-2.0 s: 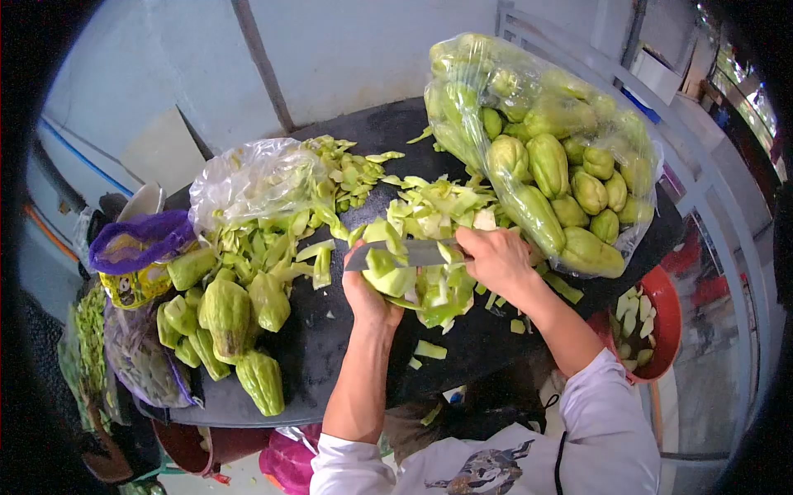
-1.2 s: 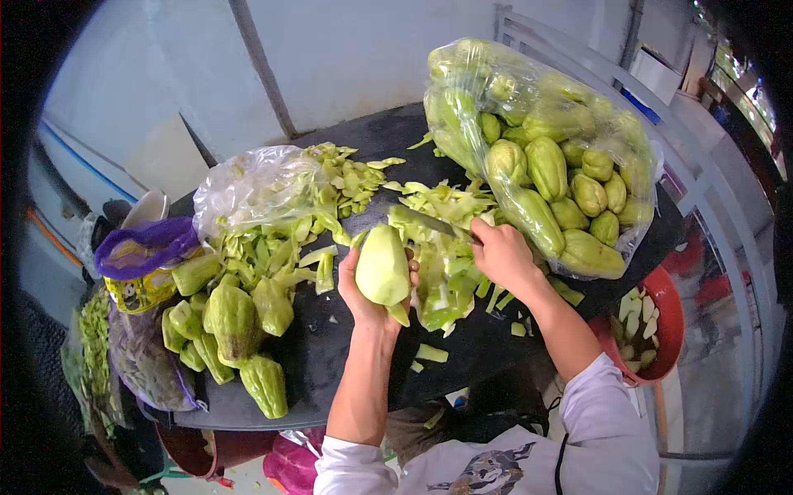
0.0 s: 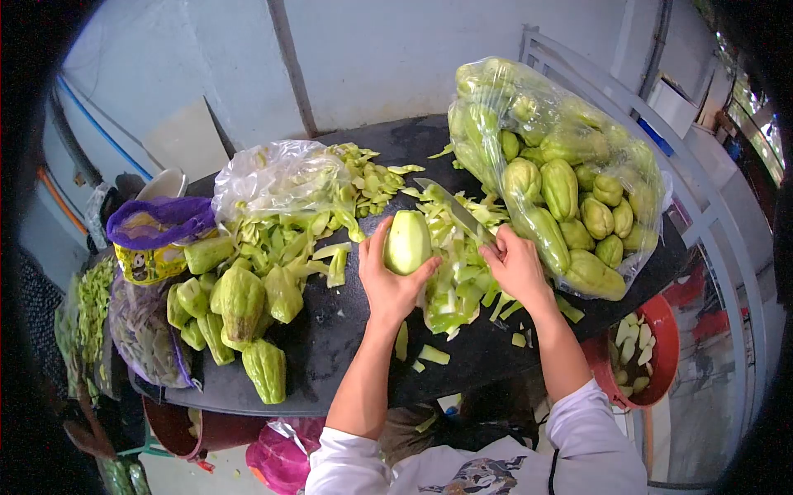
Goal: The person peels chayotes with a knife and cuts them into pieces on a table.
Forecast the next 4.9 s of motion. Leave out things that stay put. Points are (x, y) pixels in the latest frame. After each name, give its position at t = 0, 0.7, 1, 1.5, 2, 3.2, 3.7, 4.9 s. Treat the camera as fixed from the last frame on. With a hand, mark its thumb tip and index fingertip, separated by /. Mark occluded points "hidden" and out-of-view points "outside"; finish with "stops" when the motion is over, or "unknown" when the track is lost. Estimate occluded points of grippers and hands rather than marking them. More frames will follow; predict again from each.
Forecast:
kitchen knife with red handle: (463, 217) (472, 233) (511, 265) (547, 259) (463, 232) (456, 220) (439, 226) (422, 221)
peeled pale chayote: (408, 243) (402, 258) (404, 252) (406, 242) (405, 235) (419, 252) (430, 262) (430, 256)
left hand: (431, 261)/(389, 221) (461, 287)/(494, 246) (437, 261)/(441, 212) (412, 235)/(402, 224) (372, 216)/(397, 213) (439, 271)/(425, 228) (452, 283)/(437, 242) (447, 262)/(429, 230)
right hand: (485, 249)/(501, 248) (500, 280)/(519, 266) (540, 313)/(562, 303) (555, 312)/(556, 299) (479, 279)/(483, 271) (447, 289)/(477, 253) (443, 289)/(464, 266) (427, 298)/(451, 266)

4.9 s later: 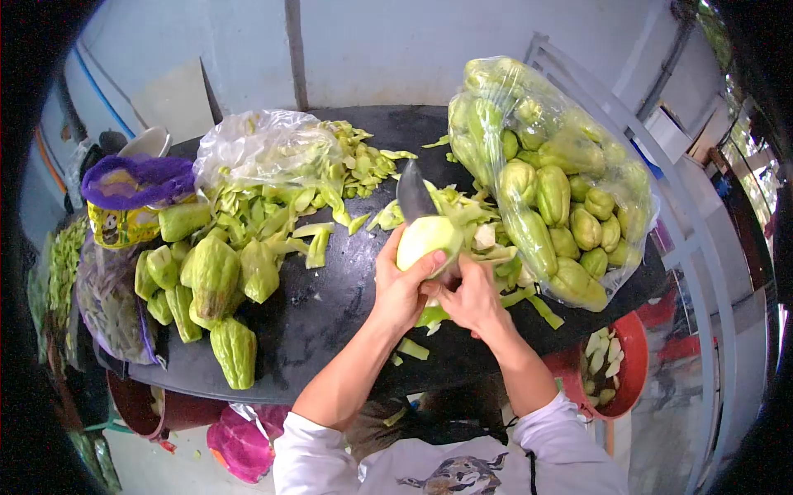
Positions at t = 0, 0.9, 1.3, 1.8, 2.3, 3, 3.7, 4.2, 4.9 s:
kitchen knife with red handle: (419, 208) (382, 220) (386, 241) (462, 219) (472, 179) (444, 251) (420, 222) (377, 281) (357, 250)
peeled pale chayote: (429, 245) (407, 248) (408, 237) (410, 230) (427, 259) (384, 233) (406, 251) (342, 233) (364, 241)
left hand: (443, 254)/(425, 219) (331, 234)/(390, 208) (336, 226)/(383, 207) (367, 219)/(383, 195) (414, 236)/(445, 234) (343, 210)/(384, 195) (369, 224)/(420, 218) (296, 235)/(329, 209) (319, 236)/(350, 216)
right hand: (416, 289)/(441, 259) (398, 300)/(423, 287) (397, 273)/(416, 289) (424, 265)/(445, 242) (454, 234)/(467, 206) (462, 291)/(473, 289) (429, 277)/(429, 273) (433, 311)/(429, 298) (409, 290)/(410, 277)

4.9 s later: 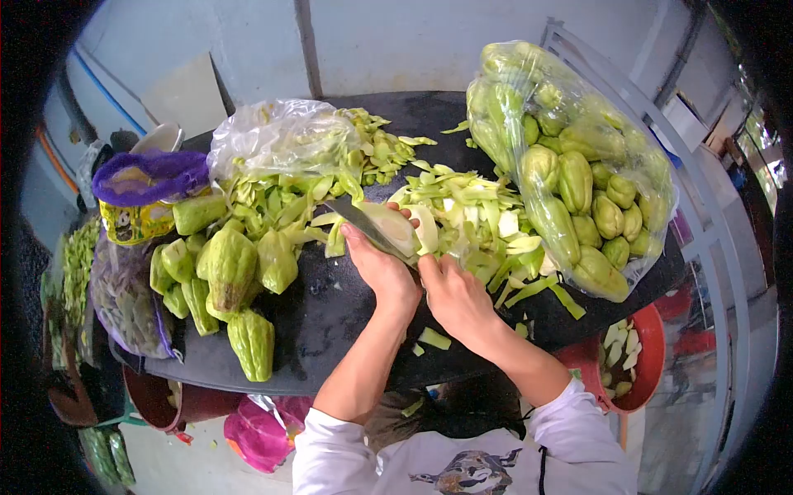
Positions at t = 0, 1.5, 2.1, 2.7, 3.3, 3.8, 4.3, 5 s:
kitchen knife with red handle: (378, 238) (529, 211) (539, 231) (489, 244) (471, 238) (453, 216) (455, 217) (406, 271)
peeled pale chayote: (384, 229) (371, 175) (388, 188) stops
peeled chayote half: (418, 224) (418, 224) (432, 239) (407, 199) (412, 215) (426, 234) (417, 236) (375, 224)
left hand: (338, 225)/(370, 203) (388, 175)/(362, 161) (412, 255)/(446, 218) (383, 176)/(414, 174) (389, 191)/(416, 187) (404, 206)/(447, 200) (386, 199)/(426, 199) (326, 214)/(368, 194)
right hand: (432, 279)/(432, 265) (529, 253)/(532, 252) (543, 275)/(546, 274) (500, 289)/(503, 283) (478, 281)/(480, 278) (453, 270)/(453, 264) (467, 268)/(467, 262) (457, 305)/(455, 295)

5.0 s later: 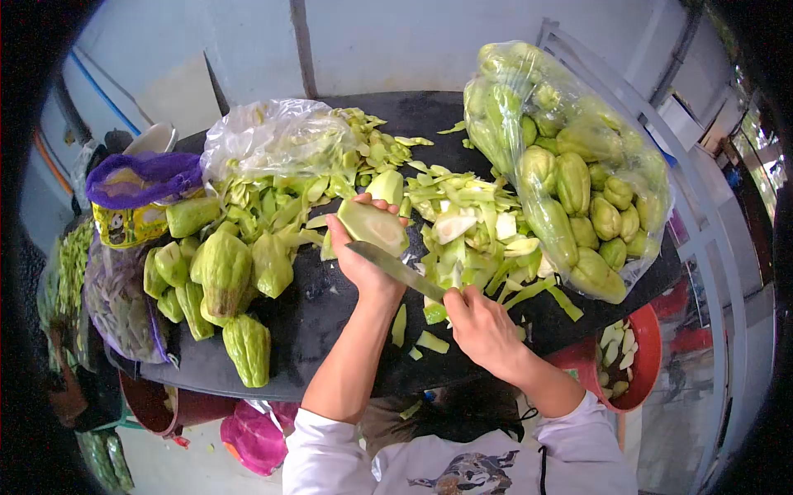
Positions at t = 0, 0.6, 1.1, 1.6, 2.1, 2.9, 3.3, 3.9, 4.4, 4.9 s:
kitchen knife with red handle: (404, 275) (378, 241) (385, 237) (422, 210) (479, 213) (510, 215) (531, 222) (548, 244) (547, 257) (543, 256)
peeled chayote half: (373, 228) (383, 228) (384, 222) (383, 222) (430, 244) (456, 275) (450, 274) (385, 208) (387, 199) (387, 199)
left hand: (322, 217)/(365, 197) (337, 218)/(371, 200) (346, 208)/(373, 196) (342, 200)/(382, 190) (417, 206)/(444, 218) (464, 235)/(484, 252) (457, 235)/(492, 248) (379, 177)/(392, 184) (384, 164)/(366, 149) (251, 270)/(214, 223)
right hand: (455, 309)/(453, 299) (431, 285)/(430, 276) (426, 277)/(425, 259) (446, 263)/(446, 243) (455, 290)/(480, 250) (486, 281)/(511, 241) (507, 282)/(526, 249) (531, 296)/(541, 266) (536, 303)/(538, 278) (535, 303)/(536, 277)

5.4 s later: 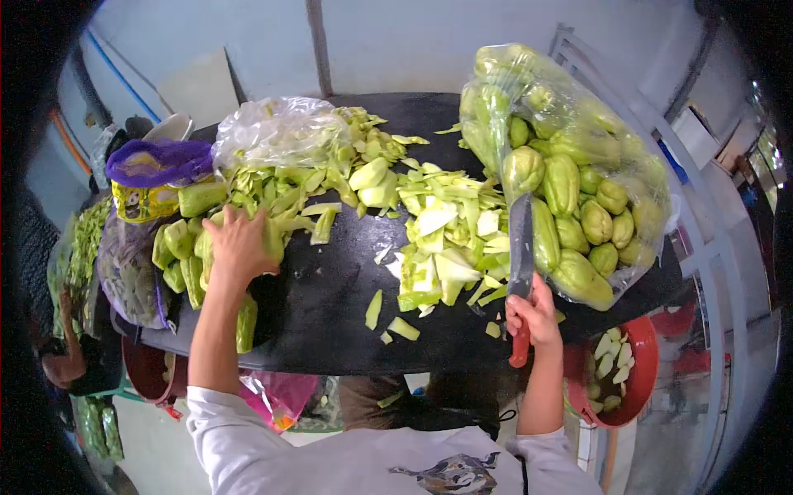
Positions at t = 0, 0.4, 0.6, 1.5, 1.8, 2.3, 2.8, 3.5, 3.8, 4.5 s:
kitchen knife with red handle: (522, 254) (527, 256) (526, 255) (526, 257) (518, 257) (416, 203) (415, 208) (404, 220) (383, 231) (403, 231)
large green chayote: (235, 251) (233, 244) (233, 238) (355, 209) (369, 176) (388, 220) (393, 223) (391, 227) (390, 218) (393, 224)
left hand: (270, 271)/(261, 207) (263, 264)/(242, 201) (246, 259)/(229, 203) (318, 190)/(351, 180) (335, 171)/(368, 157) (367, 201)/(400, 200) (368, 203)/(399, 202) (368, 211)/(394, 208) (361, 198)/(395, 205) (370, 198)/(394, 206)
right hand: (508, 298)/(515, 275) (510, 302)/(516, 281) (510, 301)/(515, 278) (510, 295)/(518, 282) (500, 303)/(508, 279) (436, 237)/(446, 230) (446, 233)/(452, 228) (441, 245)/(446, 232) (435, 246)/(439, 240) (440, 239)/(453, 238)

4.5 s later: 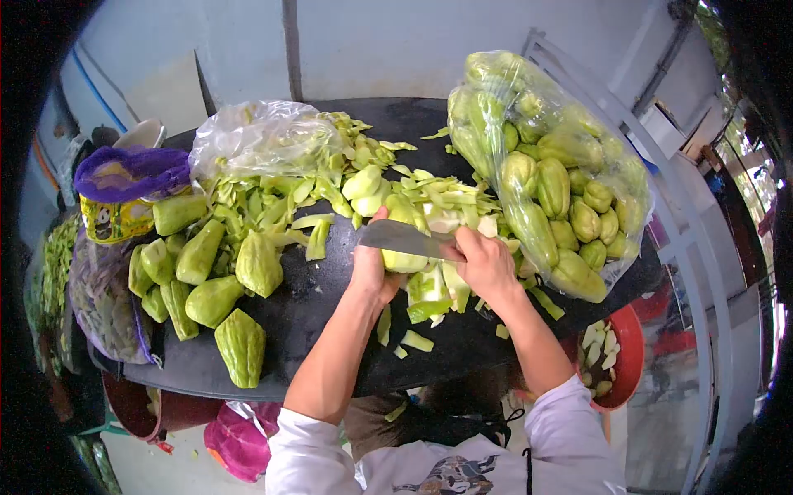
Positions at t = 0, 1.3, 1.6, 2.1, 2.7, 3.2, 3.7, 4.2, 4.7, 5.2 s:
kitchen knife with red handle: (411, 241) (446, 230) (460, 218) (392, 264) (437, 246) (441, 238) (469, 225) (413, 246) (408, 253) (421, 253)
large green chayote: (404, 235) (410, 250) (410, 242) (398, 236) (401, 238) (417, 255) (411, 241) (392, 236) (387, 236) (400, 241)
left hand: (378, 208)/(402, 215) (387, 213)/(411, 215) (387, 211)/(415, 210) (369, 210)/(400, 207) (374, 212)/(402, 210) (391, 224)/(415, 217) (382, 218)/(417, 207) (355, 205)/(394, 204) (353, 213)/(383, 206) (368, 220)/(395, 214)
right hand: (449, 247)/(464, 245) (475, 246)/(484, 245) (489, 240)/(491, 235) (443, 264)/(459, 263) (465, 259)/(479, 258) (471, 260)/(477, 254) (497, 250)/(497, 240) (467, 260)/(474, 254) (453, 261)/(467, 260) (458, 265)/(473, 263)

